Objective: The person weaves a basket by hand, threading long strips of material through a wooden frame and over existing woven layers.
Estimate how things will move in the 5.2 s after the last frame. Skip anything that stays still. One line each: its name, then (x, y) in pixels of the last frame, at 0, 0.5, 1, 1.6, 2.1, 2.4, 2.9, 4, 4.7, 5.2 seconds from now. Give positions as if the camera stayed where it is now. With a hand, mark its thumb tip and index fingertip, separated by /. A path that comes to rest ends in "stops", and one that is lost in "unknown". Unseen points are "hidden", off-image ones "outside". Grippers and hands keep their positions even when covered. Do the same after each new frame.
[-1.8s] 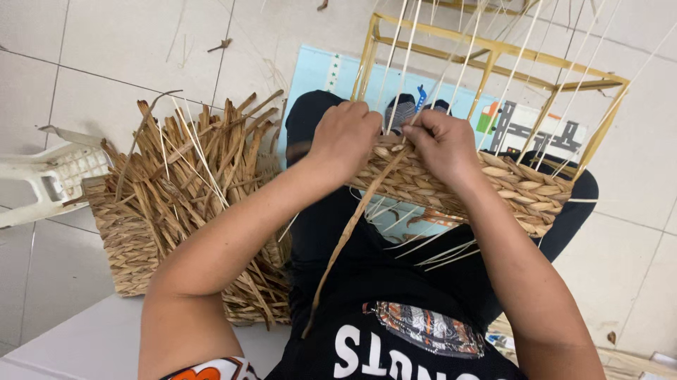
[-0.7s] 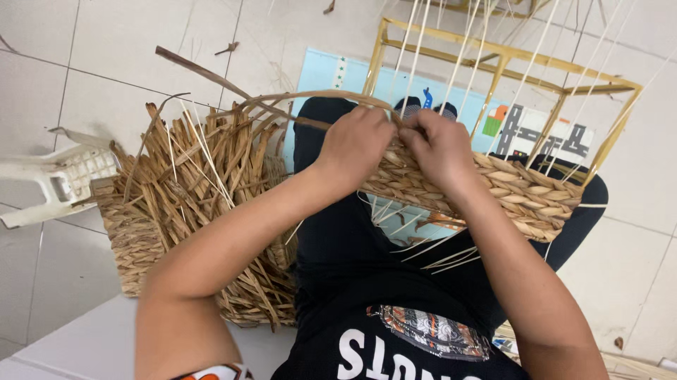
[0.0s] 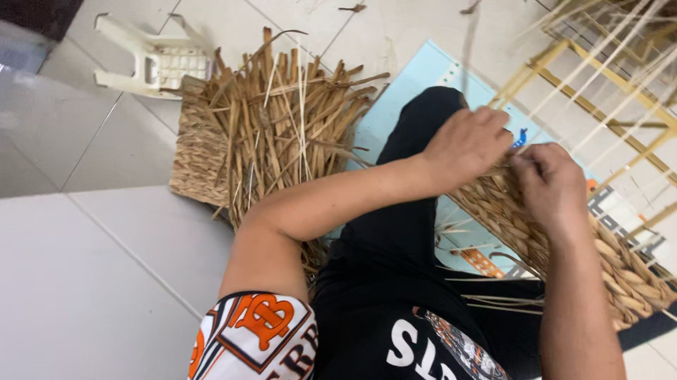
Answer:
partly woven basket with yellow frame: (577, 190) (558, 187) (543, 179) (545, 178) (553, 185) (575, 186) (635, 223) (633, 239) (640, 240) (648, 243)
twisted brown reed strip: (469, 53) (411, 172) (423, 170) (412, 165) (416, 169) (456, 170) (549, 179) (415, 116) (464, 173) (585, 154)
dark brown reed strip: (430, 94) (446, 115) (435, 103) (433, 102) (435, 101) (427, 98) (427, 85) (474, 45) (600, 108) (458, 121)
long tan reed strip: hidden hidden hidden (258, 98) (327, 99) (269, 95) (381, 95) (394, 121) (451, 173) (625, 134)
left hand: (504, 154)/(505, 143) (271, 84)/(269, 82) (270, 151)/(267, 153) (265, 127)/(263, 126) (287, 122)/(279, 114) (437, 142)/(446, 138) (546, 181)/(550, 171) (527, 154)/(529, 151) (557, 154)/(555, 146) (521, 177)/(523, 158)
right hand: (514, 163)/(516, 162) (544, 159)/(550, 155) (556, 154)/(564, 145) (555, 150)/(561, 145) (554, 164)/(555, 167) (578, 173)/(581, 176) (585, 172)/(583, 166) (558, 172)/(562, 173) (550, 180)/(557, 177) (541, 166)/(542, 160)

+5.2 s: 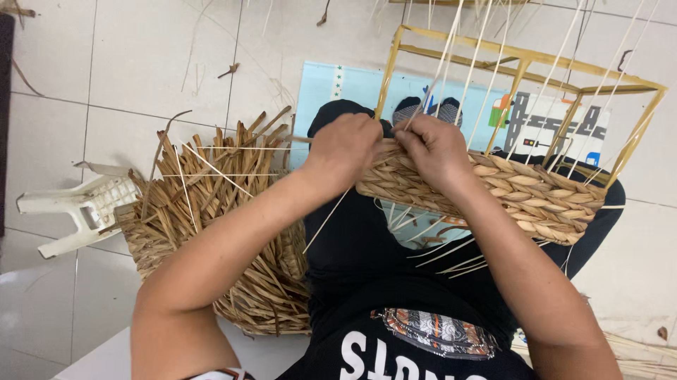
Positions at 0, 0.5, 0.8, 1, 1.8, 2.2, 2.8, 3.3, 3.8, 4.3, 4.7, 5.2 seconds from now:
partly woven basket with yellow frame: (502, 156) (500, 152) (500, 153) (496, 152) (489, 147) (491, 147) (489, 146) (489, 148) (487, 145) (481, 142) (480, 141) (485, 151)
twisted brown reed strip: (418, 111) (273, 114) (322, 97) (365, 90) hidden hidden hidden hidden hidden hidden hidden hidden
dark brown reed strip: (305, 140) (257, 98) (274, 129) (291, 135) (344, 156) (339, 153) (337, 152) (315, 153) (308, 152) (310, 142) (285, 145) (265, 157)
long tan reed strip: (436, 79) (226, 113) (279, 59) (353, 59) (411, 61) (429, 53) (429, 51) (310, 132) (299, 123) (286, 107) (272, 101) (491, 67)
left hand: (383, 156)/(374, 140) (363, 132)/(356, 126) (363, 142)/(363, 134) (358, 146)/(354, 142) (360, 122)/(352, 120) (349, 123)/(345, 121) (331, 124)/(333, 113) (275, 119)/(273, 116) (256, 88)/(262, 89) (237, 97)/(240, 88) (161, 86)/(183, 80) (384, 170)/(373, 156)
right hand: (396, 136)/(395, 131) (406, 119)/(412, 114) (375, 136)/(380, 129) (382, 129)/(390, 126) (375, 139)/(374, 132) (379, 139)/(371, 127) (375, 139)/(371, 127) (378, 137)/(379, 110) (376, 137)/(372, 115) (374, 137)/(369, 117) (372, 141)/(361, 127) (394, 135)/(393, 132)

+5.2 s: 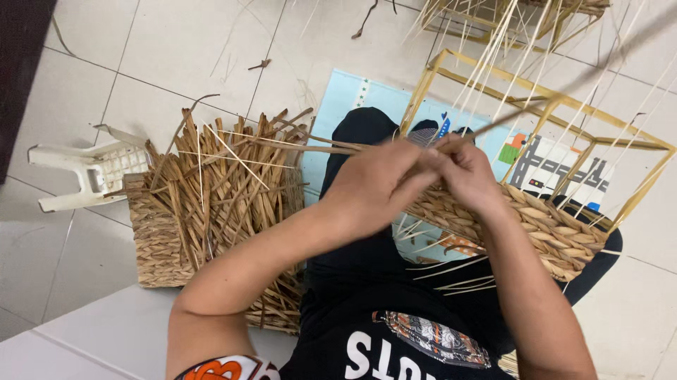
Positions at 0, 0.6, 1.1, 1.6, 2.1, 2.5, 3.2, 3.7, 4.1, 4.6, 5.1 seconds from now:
partly woven basket with yellow frame: (518, 179) (508, 175) (503, 172) (513, 178) (514, 176) (512, 176) (519, 173) (527, 178) (528, 173) (529, 177) (532, 178)
dark brown reed strip: (312, 147) (384, 91) (404, 111) (396, 116) (390, 118) (396, 144) (406, 188) (435, 219) (442, 222) (449, 226) (479, 152)
long tan reed strip: (540, 102) (548, 171) (450, 270) (420, 270) (427, 269) (415, 269) (504, 163) (566, 84) (583, 197) (610, 259) (553, 244)
left hand: (424, 179)/(413, 165) (400, 151)/(397, 145) (400, 140)/(399, 138) (405, 141)/(416, 147) (402, 140)/(409, 146) (399, 140)/(409, 149) (426, 153)/(422, 145) (426, 147)/(425, 139) (434, 151)/(431, 149) (445, 147)/(451, 140) (451, 157)/(450, 151)
right hand: (427, 150)/(427, 147) (438, 174)/(435, 175) (403, 200)/(408, 188) (440, 149)/(427, 128) (416, 151)/(418, 145) (422, 160)/(423, 146) (416, 209)/(424, 194) (460, 151)/(444, 156) (497, 166)/(514, 142) (467, 192)/(475, 181) (493, 165)/(491, 154)

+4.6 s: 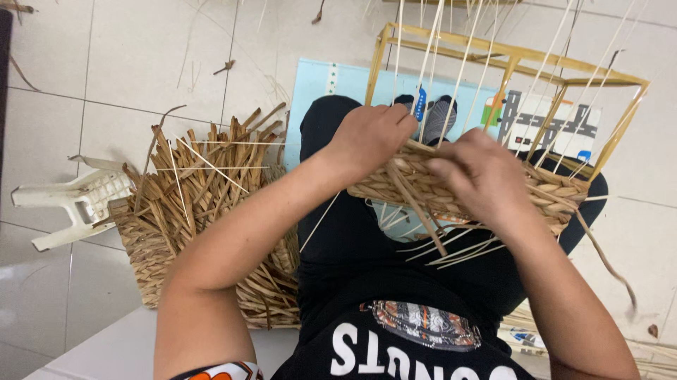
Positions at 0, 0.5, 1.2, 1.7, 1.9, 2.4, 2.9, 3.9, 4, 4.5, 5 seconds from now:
dark brown reed strip: (418, 209) (433, 128) (451, 128) (446, 151) (444, 161) (439, 183) (439, 178) (439, 186) (443, 178) (463, 134) (460, 136)
long tan reed strip: (577, 216) (521, 210) (467, 204) (487, 233) (505, 229) (542, 73) (519, 136) (603, 174) (604, 177) (608, 181) (464, 220)
left hand: (400, 129)/(404, 121) (409, 138)/(408, 131) (405, 134)/(405, 132) (416, 136)/(420, 129) (411, 150)/(414, 141) (414, 142)/(419, 135) (416, 141)/(422, 135) (431, 151)/(435, 147) (434, 156)/(436, 150) (438, 146)/(435, 142) (436, 137)/(436, 134)
right hand: (429, 172)/(436, 159) (446, 140)/(442, 130) (461, 135)/(472, 95) (429, 166)/(441, 155) (444, 164)/(454, 156) (426, 132)/(418, 119) (559, 130)/(591, 87) (469, 157)/(472, 152) (448, 180)/(471, 166) (462, 152)/(472, 151) (470, 152)/(466, 141)

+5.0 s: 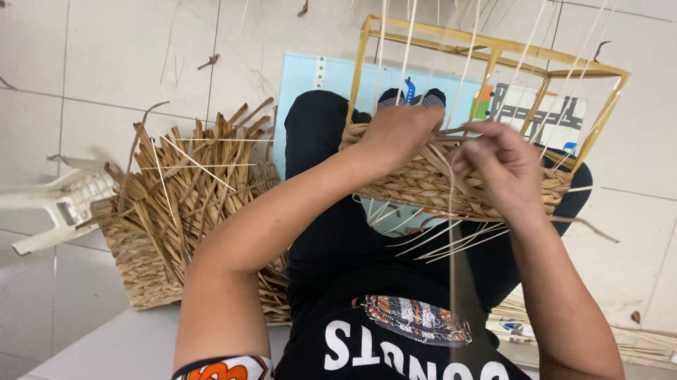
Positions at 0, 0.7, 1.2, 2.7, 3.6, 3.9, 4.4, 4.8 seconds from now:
partly woven basket with yellow frame: (474, 135) (446, 134) (441, 133) (452, 134) (464, 129) (466, 135) (466, 137) (471, 138)
dark brown reed strip: (453, 133) (461, 133) (465, 133) (438, 135) (449, 125) (439, 133) (452, 137) (461, 141)
long tan reed strip: (457, 216) (428, 170) (450, 190) (450, 190) (516, 206) (463, 191) (485, 206) (480, 195)
long tan reed strip: hidden hidden hidden hidden (449, 152) (528, 170) (582, 219) (490, 186)
left hand: (428, 133)/(429, 131) (422, 132)/(423, 121) (158, 238)/(144, 236) (363, 206)/(362, 174) (431, 156)/(428, 155) (413, 137)/(410, 132) (417, 135)/(414, 130) (423, 138)/(432, 133)
right hand: (463, 148)/(458, 137) (464, 155)/(481, 158) (493, 143)/(496, 138) (476, 172)/(460, 144) (453, 175)/(455, 167) (453, 148)/(455, 141) (420, 151)/(433, 144) (443, 186)/(459, 176)

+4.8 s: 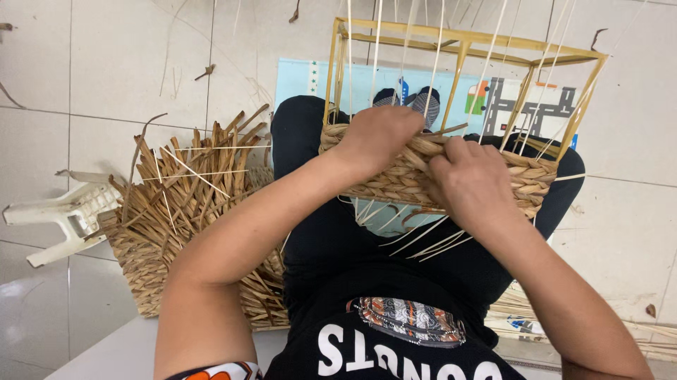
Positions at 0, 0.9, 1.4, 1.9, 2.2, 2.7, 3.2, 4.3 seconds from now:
long tan reed strip: (465, 185) (519, 98) (509, 125) (563, 172) (567, 164) (588, 165) (481, 224) (479, 217)
long tan reed strip: (476, 174) (468, 213) (472, 211) (473, 223) (490, 185) (543, 77) (540, 90) (449, 73)
left hand: (406, 131)/(413, 124) (420, 127)/(419, 123) (424, 136)/(419, 133) (436, 127)/(435, 117) (431, 143)/(432, 140) (433, 132)/(433, 127) (439, 129)/(433, 122) (437, 134)/(437, 132)
right hand: (428, 178)/(443, 166) (472, 126)/(446, 136) (496, 123)/(513, 95) (469, 161)/(473, 153) (454, 179)/(467, 174) (446, 156)/(460, 136) (437, 170)/(446, 164) (486, 145)/(483, 138)

